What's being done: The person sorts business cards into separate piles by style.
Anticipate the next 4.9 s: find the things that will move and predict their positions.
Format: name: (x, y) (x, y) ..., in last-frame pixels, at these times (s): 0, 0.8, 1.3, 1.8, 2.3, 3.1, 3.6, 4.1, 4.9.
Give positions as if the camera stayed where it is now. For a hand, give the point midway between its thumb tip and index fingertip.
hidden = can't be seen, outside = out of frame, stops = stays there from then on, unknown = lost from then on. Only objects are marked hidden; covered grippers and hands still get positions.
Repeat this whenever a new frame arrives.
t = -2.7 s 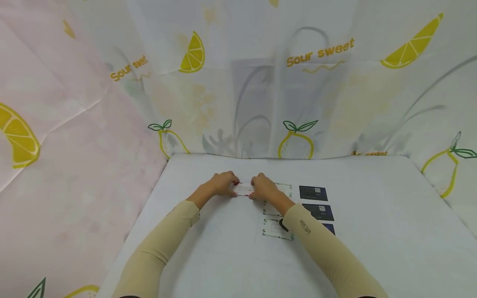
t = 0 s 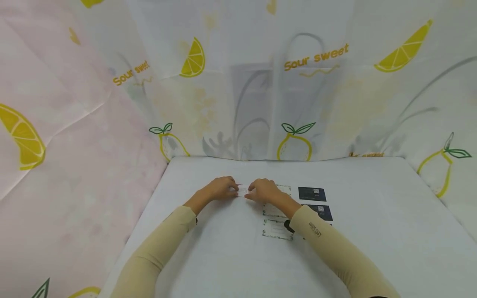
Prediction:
left hand: (233, 194) (241, 193) (250, 188) (263, 184) (270, 188) (267, 193) stops
right hand: (243, 195) (279, 197) (291, 190) (285, 188) (279, 191) (280, 194) stops

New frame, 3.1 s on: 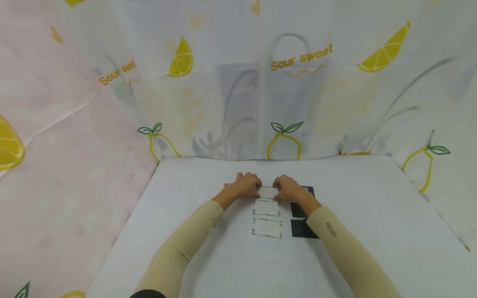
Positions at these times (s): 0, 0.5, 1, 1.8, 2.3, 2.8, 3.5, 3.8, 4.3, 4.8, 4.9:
left hand: (257, 192) (257, 193) (257, 193) (257, 193) (257, 193) (257, 194) (260, 190) (260, 194) (257, 203) stops
right hand: (269, 193) (269, 194) (270, 194) (270, 194) (270, 193) (270, 197) (268, 190) (269, 195) (270, 202) (266, 206) (266, 206)

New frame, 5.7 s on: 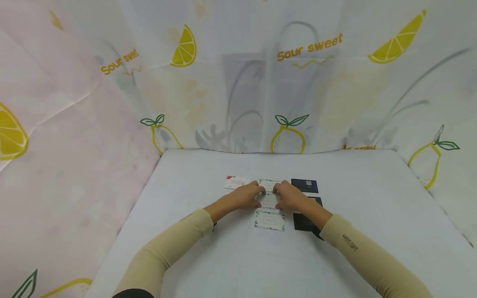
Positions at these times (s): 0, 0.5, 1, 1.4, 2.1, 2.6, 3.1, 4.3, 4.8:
white card with green leaf border: (269, 200) (269, 201) (269, 202) (269, 202) (270, 201) (271, 193) (270, 186) stops
left hand: (260, 200) (259, 201) (260, 202) (260, 201) (260, 199) (260, 192) (259, 187) stops

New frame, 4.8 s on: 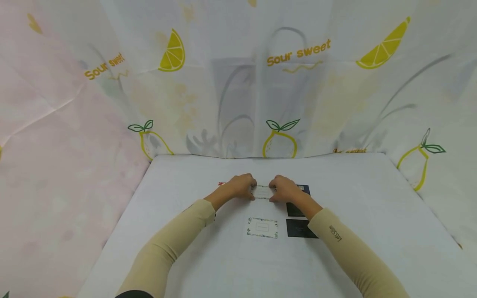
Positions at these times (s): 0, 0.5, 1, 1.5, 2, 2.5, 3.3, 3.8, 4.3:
left hand: (252, 193) (251, 193) (250, 194) (251, 194) (251, 193) (251, 195) (247, 194) (245, 208) (247, 217)
right hand: (265, 195) (266, 194) (266, 195) (266, 194) (266, 195) (266, 195) (265, 198) (270, 211) (270, 228)

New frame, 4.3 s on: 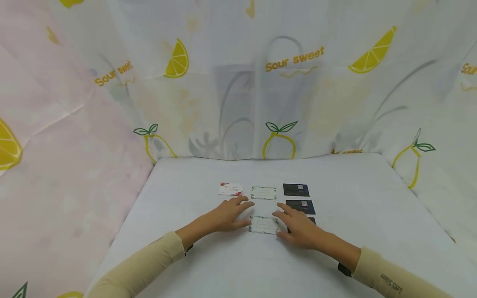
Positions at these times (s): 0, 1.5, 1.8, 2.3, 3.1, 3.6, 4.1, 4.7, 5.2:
white card with green leaf border: (263, 224) (263, 224) (263, 219) (260, 207) (264, 187) stops
left hand: (248, 215) (250, 224) (250, 219) (249, 209) (254, 189) stops
right hand: (270, 225) (264, 221) (266, 214) (263, 211) (267, 190) stops

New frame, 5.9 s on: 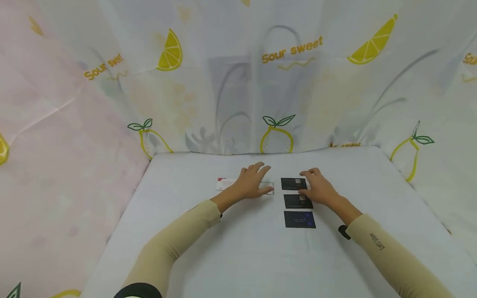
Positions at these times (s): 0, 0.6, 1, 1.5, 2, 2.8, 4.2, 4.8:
left hand: (268, 178) (284, 182) (285, 188) (282, 190) (282, 190) (282, 191) (284, 189) (285, 194)
right hand: (296, 182) (297, 183) (295, 186) (295, 189) (296, 189) (295, 190) (299, 189) (306, 194)

